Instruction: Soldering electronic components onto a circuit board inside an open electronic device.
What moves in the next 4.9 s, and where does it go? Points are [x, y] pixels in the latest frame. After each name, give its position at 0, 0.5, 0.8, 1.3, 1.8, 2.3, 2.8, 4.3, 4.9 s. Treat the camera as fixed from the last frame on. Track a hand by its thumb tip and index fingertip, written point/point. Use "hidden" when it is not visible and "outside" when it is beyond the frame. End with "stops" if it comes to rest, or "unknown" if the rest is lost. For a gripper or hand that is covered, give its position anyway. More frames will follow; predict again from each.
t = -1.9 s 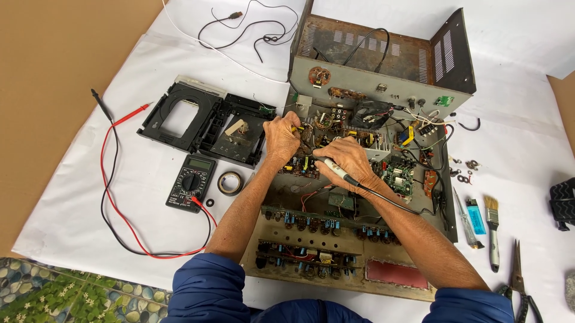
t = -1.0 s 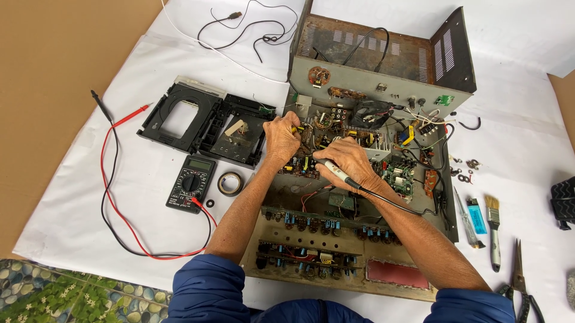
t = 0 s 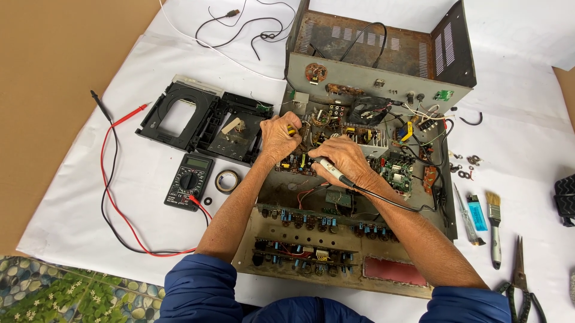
white and grey soldering iron: [331, 169] [329, 170] [329, 170] [334, 166] [339, 161] [340, 162] [340, 161] [342, 160] [382, 150]
yellow-handled tweezers: [291, 130] [294, 136] [294, 137] [292, 135] [289, 133] [289, 134] [290, 135] [282, 144] [287, 140]
left hand: [300, 138]/[298, 133] [303, 143]/[300, 138] [303, 144]/[298, 138] [298, 140]/[298, 131] [292, 135]/[295, 129] [295, 136]/[297, 130] [299, 139]/[298, 134] [292, 144]/[289, 144] [299, 141]/[298, 138]
right hand: [309, 160]/[313, 152] [312, 166]/[309, 157] [312, 166]/[310, 158] [316, 161]/[311, 153] [315, 145]/[319, 135] [317, 155]/[315, 145] [317, 153]/[317, 145] [319, 154]/[316, 146] [352, 150]/[354, 137]

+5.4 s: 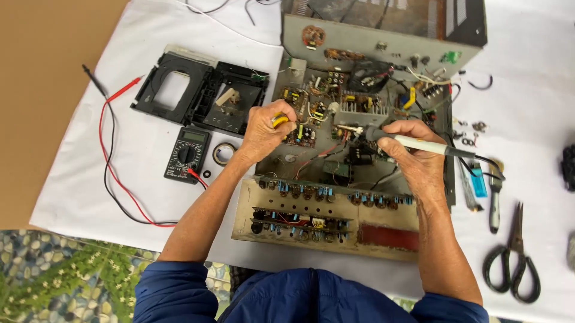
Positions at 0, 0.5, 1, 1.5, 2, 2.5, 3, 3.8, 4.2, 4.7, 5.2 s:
white and grey soldering iron: [411, 143] [398, 144] [376, 145] [362, 141] [352, 141] [351, 144] [350, 145] [345, 149] [348, 162] stops
yellow-handled tweezers: [280, 120] [277, 125] [279, 127] [280, 128] [283, 134] [287, 134] stops
left hand: [294, 122]/[294, 118] [293, 128]/[294, 123] [289, 130]/[290, 124] [288, 131]/[290, 127] [292, 139]/[294, 136] [296, 139]/[297, 137] stops
right hand: [379, 137]/[385, 127] [371, 144]/[371, 134] [355, 144]/[358, 135] [343, 140]/[345, 131] [332, 143]/[336, 134] [333, 144]/[336, 135] [331, 146]/[333, 136] [326, 152]/[327, 142] [329, 162]/[329, 152] stops

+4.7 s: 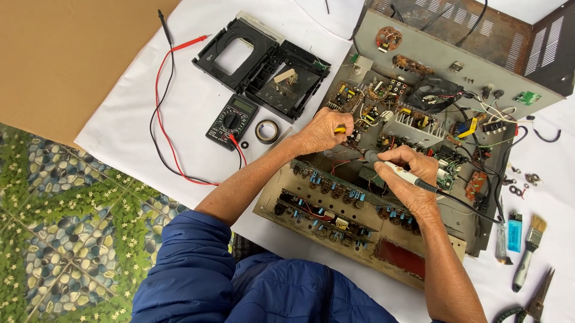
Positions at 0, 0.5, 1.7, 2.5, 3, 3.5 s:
white and grey soldering iron: [396, 170] [398, 171] [401, 173] [414, 155] [412, 156] [407, 155]
right hand: [378, 163]/[380, 155] [379, 163]/[380, 154] [382, 167]/[386, 159] [394, 153]/[397, 146] [391, 151]/[395, 143] [389, 155]/[391, 147]

